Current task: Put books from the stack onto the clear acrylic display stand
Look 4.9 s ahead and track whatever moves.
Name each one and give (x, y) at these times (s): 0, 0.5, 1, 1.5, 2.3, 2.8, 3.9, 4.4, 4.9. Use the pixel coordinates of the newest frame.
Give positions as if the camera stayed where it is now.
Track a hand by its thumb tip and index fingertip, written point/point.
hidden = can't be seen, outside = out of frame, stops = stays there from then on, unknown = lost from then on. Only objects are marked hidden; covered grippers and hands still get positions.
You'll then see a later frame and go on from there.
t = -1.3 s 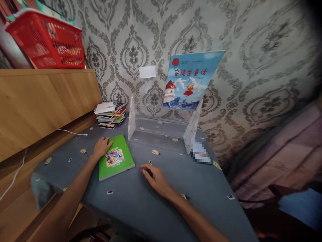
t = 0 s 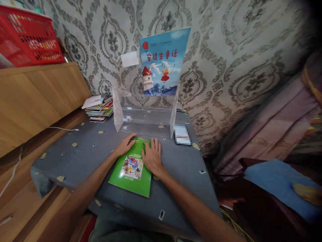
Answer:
left hand: (135, 140)/(137, 135) (131, 142)/(129, 134) (130, 140)/(130, 131) (132, 145)/(134, 140) (131, 144)/(133, 139) (131, 145)/(134, 140) (150, 160)/(155, 154) (151, 159)/(155, 154) (141, 210)/(149, 179)
right hand: (143, 149)/(144, 144) (143, 149)/(144, 143) (143, 149)/(143, 143) (144, 149)/(145, 142) (141, 149)/(141, 142) (151, 149)/(150, 143) (155, 148)/(152, 143) stops

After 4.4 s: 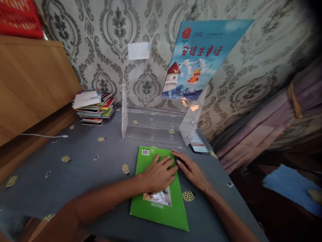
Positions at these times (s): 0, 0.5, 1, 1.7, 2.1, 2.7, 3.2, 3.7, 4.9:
green Journey to the West book: (158, 184) (156, 184) (155, 182) (155, 182) (153, 181) (139, 174) stops
left hand: (176, 176)/(178, 167) outside/(186, 207) (185, 235)/(180, 205) (183, 235)/(182, 209) outside/(180, 219) (170, 182)/(168, 166) (163, 181)/(168, 174) (151, 173)/(153, 163) (150, 201)/(154, 182)
right hand: (177, 161)/(170, 153) (175, 161)/(169, 152) (175, 159)/(168, 151) (176, 159)/(169, 150) (177, 158)/(171, 150) (178, 158)/(170, 155) (176, 160)/(169, 157) (167, 155)/(163, 147) (155, 215)/(147, 203)

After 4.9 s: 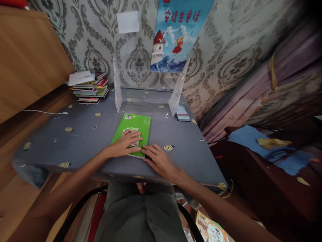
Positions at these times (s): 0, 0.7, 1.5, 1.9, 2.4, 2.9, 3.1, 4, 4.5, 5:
green Journey to the West book: (132, 134) (127, 136) (128, 137) (129, 136) (128, 134) (130, 134) (131, 133) (131, 143) (129, 145) (127, 155)
left hand: (140, 149)/(144, 140) (147, 149)/(151, 139) (143, 140)/(150, 138) (144, 142)/(150, 138) (152, 144)/(151, 138) (152, 142)/(151, 137) (153, 145)/(151, 137) (121, 140)/(115, 143) (135, 176)/(139, 146) (128, 172)/(137, 156)
right hand: (143, 158)/(138, 152) (154, 143)/(147, 138) (139, 173)/(128, 165) (149, 158)/(138, 156) (162, 135)/(156, 131) (167, 134)/(159, 130) (160, 139)/(152, 135) (151, 137)/(148, 135) (148, 138)/(145, 134) (147, 170)/(147, 146)

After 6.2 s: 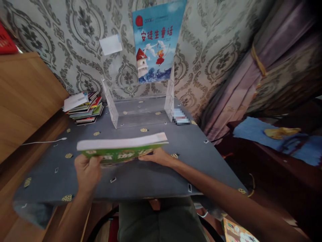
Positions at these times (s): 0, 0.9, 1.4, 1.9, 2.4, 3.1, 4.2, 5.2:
green Journey to the West book: (123, 149) (138, 151) (140, 152) (139, 154) (138, 155) (129, 155) (129, 154) (134, 146)
left hand: (99, 145)/(100, 155) (120, 139)/(122, 139) (128, 141)/(130, 136) (145, 131)/(147, 129) (142, 127)/(146, 127) (150, 135)/(151, 139) (148, 146)/(149, 143) (147, 169)/(144, 153)
right hand: (139, 159)/(136, 154) (147, 153)/(151, 154) (153, 149)/(156, 151) (154, 131)/(150, 132) (154, 131)/(151, 131) (158, 133)/(152, 134) (154, 137)/(152, 139) (150, 136)/(145, 135)

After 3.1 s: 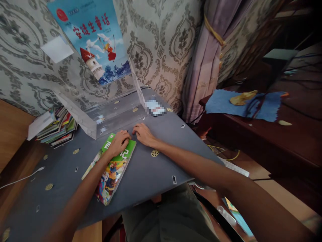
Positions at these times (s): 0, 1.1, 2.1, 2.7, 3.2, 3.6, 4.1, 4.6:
green Journey to the West book: (111, 166) (109, 166) (114, 154) (113, 154) (113, 155) (117, 155) stops
left hand: (128, 138)/(131, 140) (128, 150)/(129, 146) (130, 175)/(125, 159) (125, 173)/(127, 165) (120, 162)/(121, 152) (109, 144)/(110, 137) (111, 147)/(111, 145) (130, 174)/(129, 163)
right hand: (137, 132)/(132, 135) (132, 139)/(130, 142) (129, 139)/(124, 139) (127, 153)/(124, 155) (126, 153)/(122, 154) (119, 138)/(115, 133) (124, 148)/(118, 143) (128, 152)/(120, 148)

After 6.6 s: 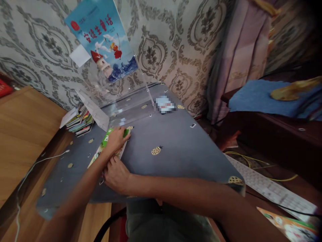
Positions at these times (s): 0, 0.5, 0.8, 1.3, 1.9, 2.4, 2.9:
green Journey to the West book: (108, 151) (109, 153) (111, 154) (114, 156) (115, 156) (114, 145) (121, 127)
left hand: (129, 133)/(126, 131) (127, 131)/(126, 132) (112, 136)/(115, 134) (106, 137)/(107, 135) (107, 137)/(107, 138) (92, 128)/(98, 126) (89, 122)/(107, 126)
right hand: (102, 178)/(105, 166) (109, 182)/(110, 170) (120, 145)/(121, 142) (120, 147)/(125, 133) (121, 145)/(128, 132) (118, 131)/(125, 127) (125, 117)/(137, 123)

